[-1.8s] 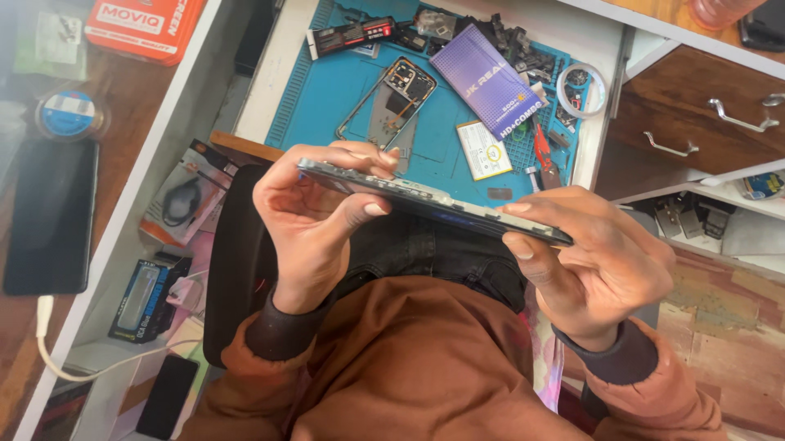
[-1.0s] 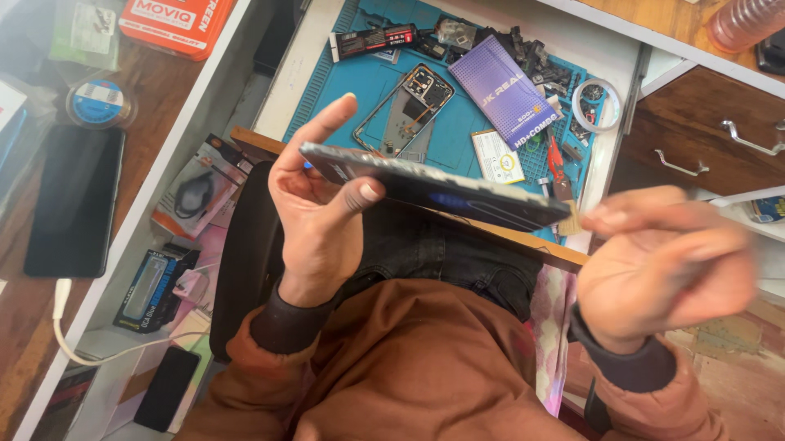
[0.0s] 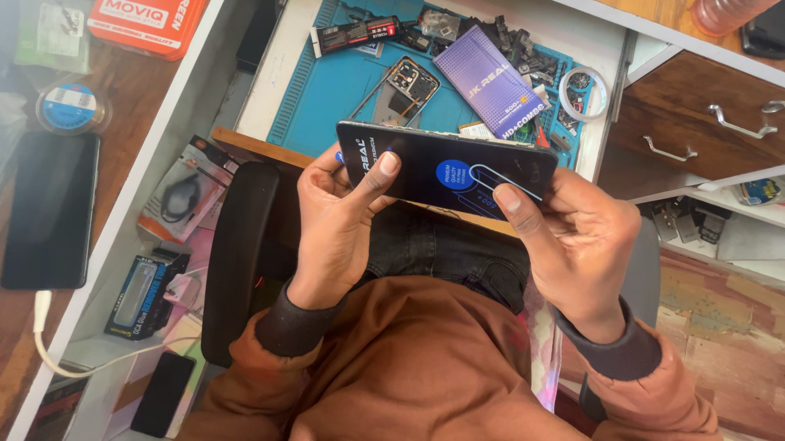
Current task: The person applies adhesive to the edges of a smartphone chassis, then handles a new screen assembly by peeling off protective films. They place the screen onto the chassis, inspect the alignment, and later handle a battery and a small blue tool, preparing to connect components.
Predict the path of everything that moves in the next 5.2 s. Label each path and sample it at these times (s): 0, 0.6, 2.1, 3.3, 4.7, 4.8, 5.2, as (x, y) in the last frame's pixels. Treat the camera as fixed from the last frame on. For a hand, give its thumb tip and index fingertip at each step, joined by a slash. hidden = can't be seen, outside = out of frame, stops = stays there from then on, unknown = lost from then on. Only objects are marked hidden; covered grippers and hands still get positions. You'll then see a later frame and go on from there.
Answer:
opened smartphone with screen assembly: (444, 172) (437, 165) (445, 154) (396, 180) (454, 170) (454, 170) (443, 179)
left hand: (391, 161)/(386, 135) (388, 154)/(375, 147) (385, 153)/(376, 132) (333, 154)/(398, 103) (437, 211)/(443, 134) (437, 213)/(444, 135) (424, 199)/(432, 132)
right hand: (505, 193)/(507, 170) (500, 181)/(489, 153) (496, 187)/(497, 153) (519, 208)/(512, 193) (456, 214)/(478, 153) (455, 215)/(478, 153) (463, 207)/(476, 160)

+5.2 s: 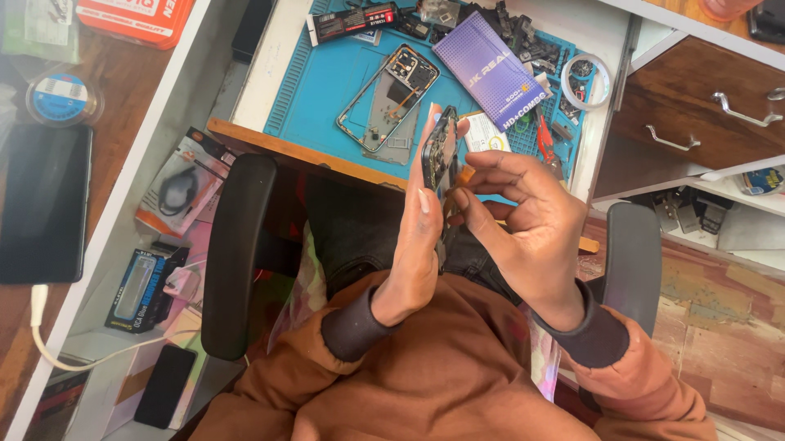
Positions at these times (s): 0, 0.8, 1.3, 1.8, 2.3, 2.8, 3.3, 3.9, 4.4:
opened smartphone with screen assembly: (440, 172) (443, 178) (443, 178) (441, 178) (439, 176) (442, 186) (440, 190) (458, 205) (466, 212)
left hand: (420, 192)/(429, 122) (420, 194)/(431, 122) (421, 194)/(431, 125) (420, 191)/(432, 125) (417, 195)/(431, 124) (407, 176)/(452, 123) (384, 145)/(471, 136) (408, 164)/(473, 160) (423, 173)/(478, 168)
right hand: (461, 200)/(475, 152) (457, 207)/(468, 180) (454, 204)/(462, 175) (451, 204)/(459, 173) (448, 206)/(453, 177) (459, 199)/(459, 172) (442, 243)/(501, 97) (446, 226)/(482, 113) (462, 211)/(473, 155)

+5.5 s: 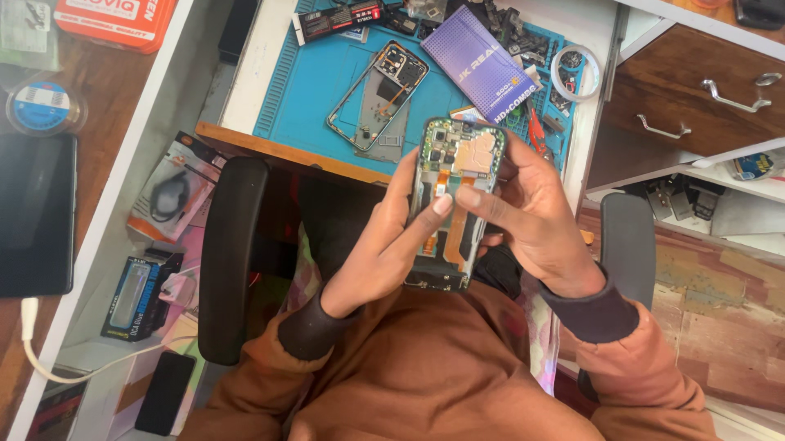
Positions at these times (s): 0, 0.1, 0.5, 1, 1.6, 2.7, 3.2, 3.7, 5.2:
opened smartphone with screen assembly: (451, 205) (450, 202) (445, 199) (457, 199) (471, 203) (385, 163) (393, 171) (393, 163) (356, 142)
white phone battery with yellow edges: (467, 115) (467, 115) (467, 115) (467, 115) (467, 115) (471, 131) (485, 135) (483, 155) (457, 141)
purple JK Real screen box: (480, 65) (480, 65) (480, 65) (480, 65) (480, 65) (480, 65) (471, 58) (451, 71) (451, 71)
left hand: (440, 200)/(437, 146) (439, 194)/(438, 145) (434, 189)/(436, 151) (447, 226)/(450, 160) (455, 215)/(455, 165) (375, 155)/(383, 135) (384, 160)/(392, 142) (384, 156)/(390, 136) (362, 173)/(352, 158)
right hand: (462, 196)/(464, 129) (453, 212)/(460, 130) (437, 228)/(463, 122) (455, 202)/(461, 161) (471, 182)/(462, 163) (450, 142)/(497, 120) (492, 124)/(503, 122) (511, 146)/(489, 132) (418, 194)/(425, 181)

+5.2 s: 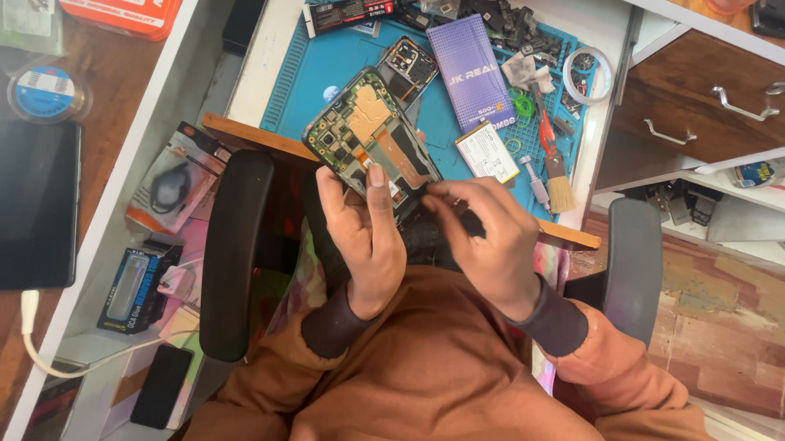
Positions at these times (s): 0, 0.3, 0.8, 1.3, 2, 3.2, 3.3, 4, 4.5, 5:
opened smartphone with screen assembly: (373, 145) (378, 145) (358, 137) (380, 150) (389, 155) (383, 153) (383, 154) (383, 152) (378, 152) (394, 157)
small silver screwdriver: (536, 184) (536, 184) (528, 167) (488, 160) (477, 165) (467, 171) (482, 160) (498, 158) (516, 156) (516, 156)
left hand: (377, 176)/(367, 160) (379, 174)/(367, 153) (347, 145)/(341, 117) (369, 148)/(372, 127) (376, 149)/(384, 134) (371, 152)/(372, 129) (372, 152)/(377, 131) (381, 156)/(380, 141) (368, 150)/(366, 130) (390, 159)/(389, 146)
right hand: (432, 199)/(440, 186) (436, 207)/(445, 195) (521, 179)/(533, 163) (488, 165)/(496, 147) (478, 164)/(480, 147) (479, 174)/(468, 144) (501, 154)/(489, 123) (454, 195)/(457, 163) (423, 234)/(416, 210) (457, 179)/(460, 163)

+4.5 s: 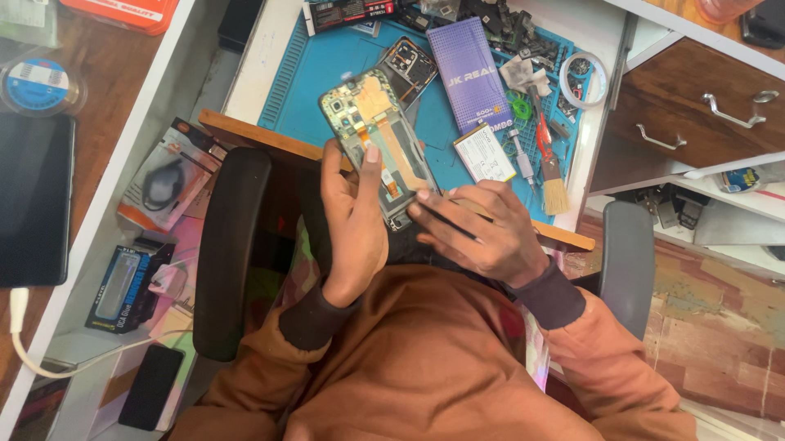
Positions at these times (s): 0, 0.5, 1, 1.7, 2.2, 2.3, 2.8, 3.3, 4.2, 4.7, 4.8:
opened smartphone with screen assembly: (380, 149) (396, 155) (401, 158) (411, 167) (413, 169) (411, 169) (425, 175) (421, 173) (420, 172) (412, 168) (411, 169)
white phone battery with yellow edges: (485, 156) (485, 156) (486, 153) (450, 177) (441, 188) (440, 187) (438, 194) (432, 195) (433, 194) (424, 190) (423, 190)
left hand: (370, 147)/(368, 127) (392, 157)/(391, 144) (398, 160)/(394, 141) (404, 169)/(407, 146) (401, 167)/(404, 136) (394, 164)/(409, 137) (388, 166)/(413, 139) (427, 174)/(425, 145) (456, 193)/(425, 150) (437, 182)/(413, 141) (436, 181)/(413, 140)
right hand: (423, 233)/(417, 208) (458, 178)/(462, 162) (465, 166)/(503, 131) (462, 189)/(461, 167) (457, 196)/(450, 170) (455, 196)/(448, 170) (450, 200)/(444, 172) (454, 205)/(454, 188) (468, 202)/(466, 176) (460, 197)/(469, 175) (460, 197)/(470, 175)

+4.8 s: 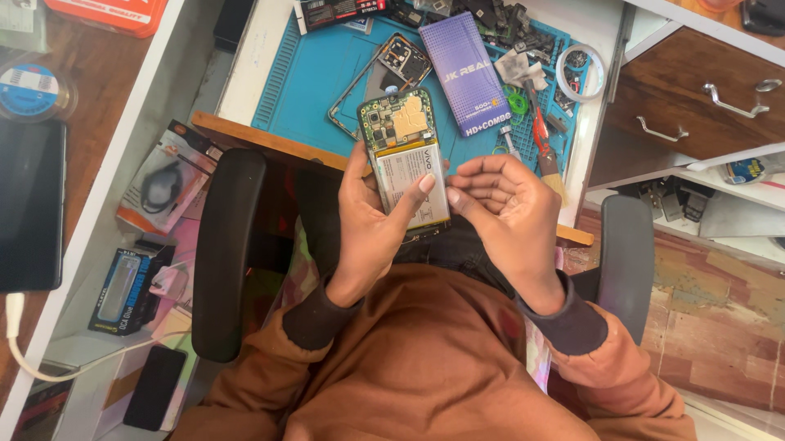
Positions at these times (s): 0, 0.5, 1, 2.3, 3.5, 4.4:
opened smartphone with screen assembly: (404, 165) (403, 165) (412, 167) (442, 183) (447, 190) (435, 193)
white phone battery with yellow edges: (411, 186) (409, 184) (416, 187) (439, 205) (439, 212) (432, 214)
left hand: (429, 178)/(405, 136) (426, 178)/(400, 134) (419, 173)/(406, 134) (447, 190)/(436, 153) (450, 202)/(441, 161) (431, 175)/(439, 159)
right hand: (454, 193)/(463, 171) (449, 190)/(456, 171) (452, 182)/(449, 163) (473, 166)/(462, 151) (478, 177)/(467, 162) (463, 178)/(453, 164)

